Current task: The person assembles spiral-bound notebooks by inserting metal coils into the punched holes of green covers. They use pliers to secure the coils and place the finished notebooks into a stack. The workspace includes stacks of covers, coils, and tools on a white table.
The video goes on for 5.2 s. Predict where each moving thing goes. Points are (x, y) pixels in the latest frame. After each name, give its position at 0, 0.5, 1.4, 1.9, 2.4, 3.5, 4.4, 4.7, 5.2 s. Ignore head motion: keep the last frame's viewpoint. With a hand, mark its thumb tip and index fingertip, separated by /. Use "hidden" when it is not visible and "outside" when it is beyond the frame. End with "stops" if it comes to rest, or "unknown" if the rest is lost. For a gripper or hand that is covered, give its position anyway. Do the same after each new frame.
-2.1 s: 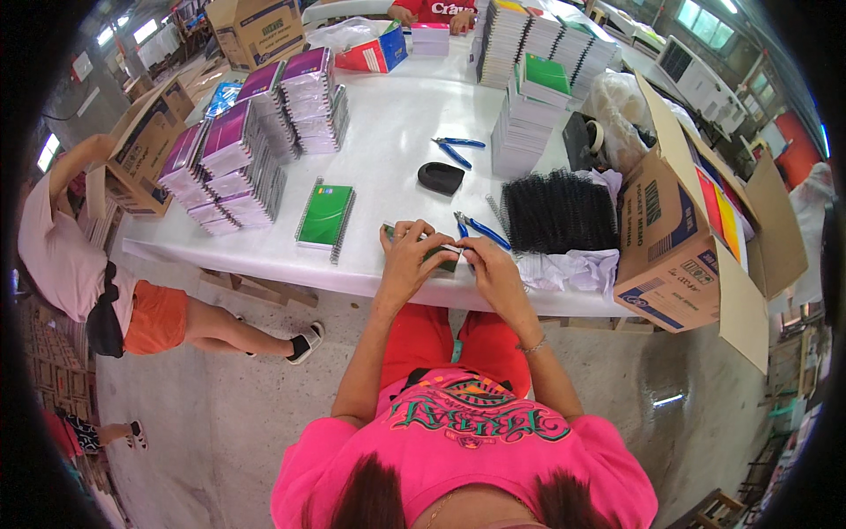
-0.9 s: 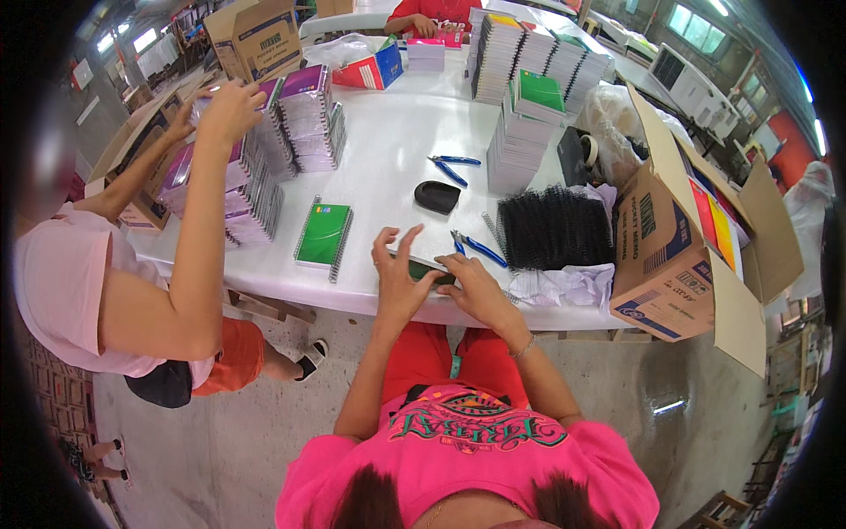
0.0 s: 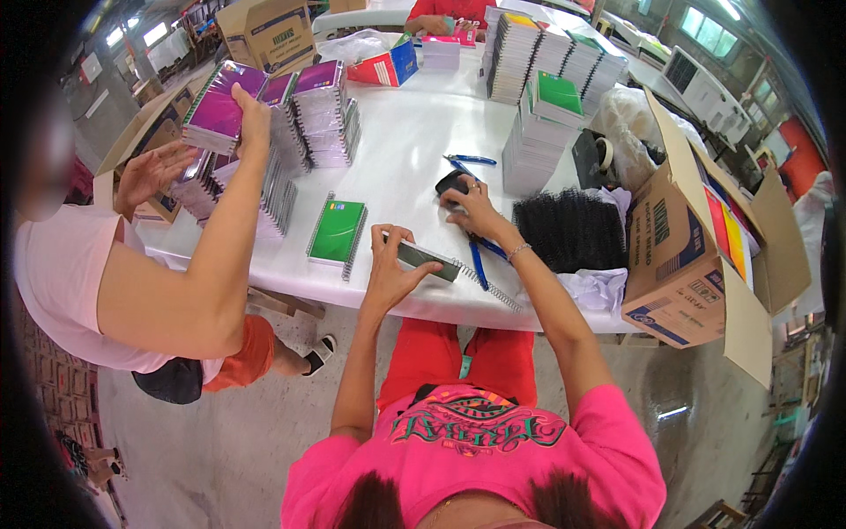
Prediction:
black rounded rubber pad: (452, 186) (447, 193) (482, 245) (459, 261) (443, 256) (428, 247) (433, 240) stops
blue-handled pliers: (481, 254) (481, 254) (481, 254) hidden hidden hidden (481, 242) (484, 251) (451, 265)
left hand: (438, 268)/(408, 241) (439, 273)/(406, 243) (443, 272)/(413, 241) (441, 273)/(411, 240) (438, 276)/(400, 222) (435, 274)/(407, 223) (410, 249)/(405, 241) stops
right hand: (450, 218)/(443, 198) (443, 204)/(449, 193) (479, 252)/(494, 242) (465, 271)/(472, 269) (446, 263)/(459, 252) (428, 245)/(437, 242) (473, 257)/(489, 221) (474, 262)/(489, 227) (446, 274)/(452, 246)

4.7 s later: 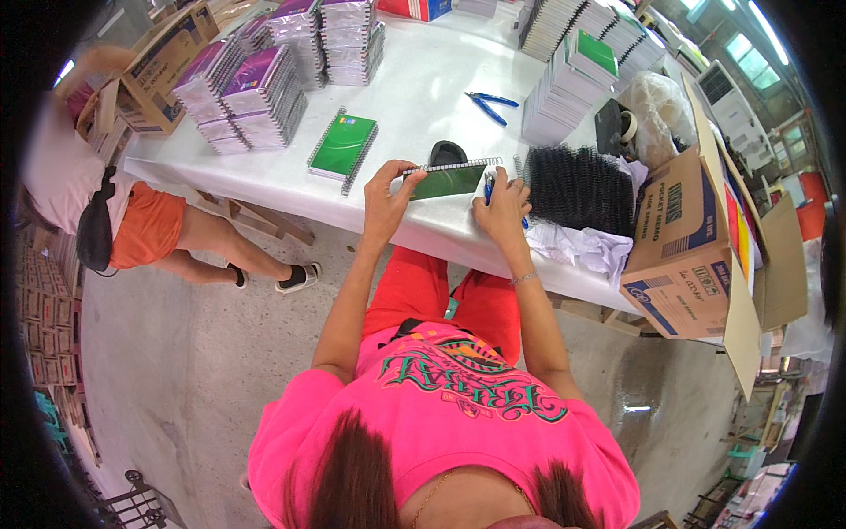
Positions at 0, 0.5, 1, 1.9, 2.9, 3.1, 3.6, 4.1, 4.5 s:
green spiral notebook: (446, 181) (438, 183) (446, 179) (409, 156) (342, 142) stops
blue-handled pliers: (493, 192) (461, 193) (425, 212) (482, 214) hidden hidden (505, 214) (498, 181) (498, 181)
left hand: (419, 175)/(414, 169) (418, 178)/(417, 168) (414, 183)/(418, 171) (381, 158)/(376, 144) (311, 148)/(304, 151) (310, 150)/(304, 153) (303, 144)/(294, 148) (282, 151)/(283, 144) (284, 149)/(284, 143)
right hand: (481, 201)/(502, 169) (454, 202)/(466, 174) (421, 218)/(425, 188) (469, 193)/(474, 177) (479, 180)/(490, 164) (480, 176)/(489, 161) (481, 174)/(490, 162) (495, 155)/(507, 136) (439, 195)/(437, 170)

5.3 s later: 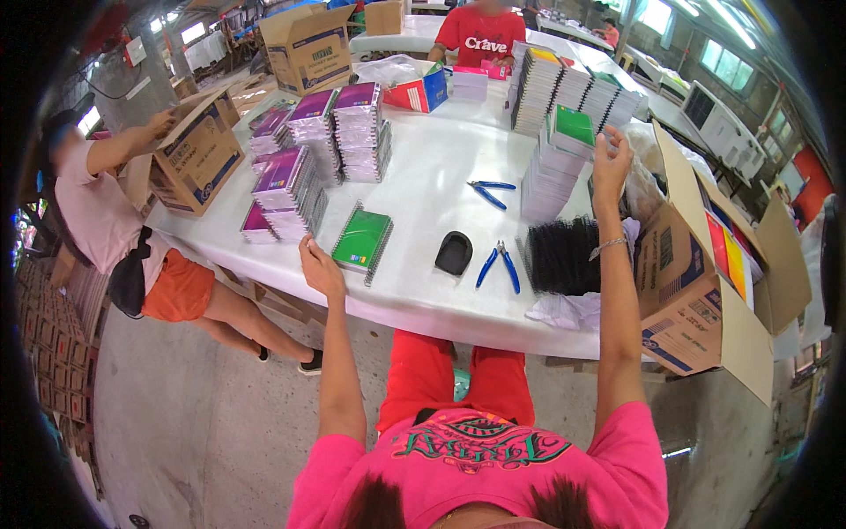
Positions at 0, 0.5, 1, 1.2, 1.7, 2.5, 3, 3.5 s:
black rounded rubber pad: (453, 253) (453, 253) (453, 253) (453, 253) (464, 232) (464, 220) stops
green unbound notebook: (574, 126) (573, 124) (574, 125) (575, 127) (595, 115) (445, 264) stops
left hand: (312, 242)/(310, 235) (311, 243)/(310, 235) (310, 240)/(309, 233) (377, 245)/(376, 236) (469, 250)/(464, 225) (436, 272)/(449, 254) (470, 268)/(448, 252) (475, 263)/(452, 254)
right hand: (598, 135)/(605, 130) (583, 125)/(600, 132) (581, 130)/(585, 137) (584, 134)/(587, 143) (596, 131)/(607, 127) (467, 269)/(463, 251) (597, 246)/(609, 239) (601, 260)/(606, 253)

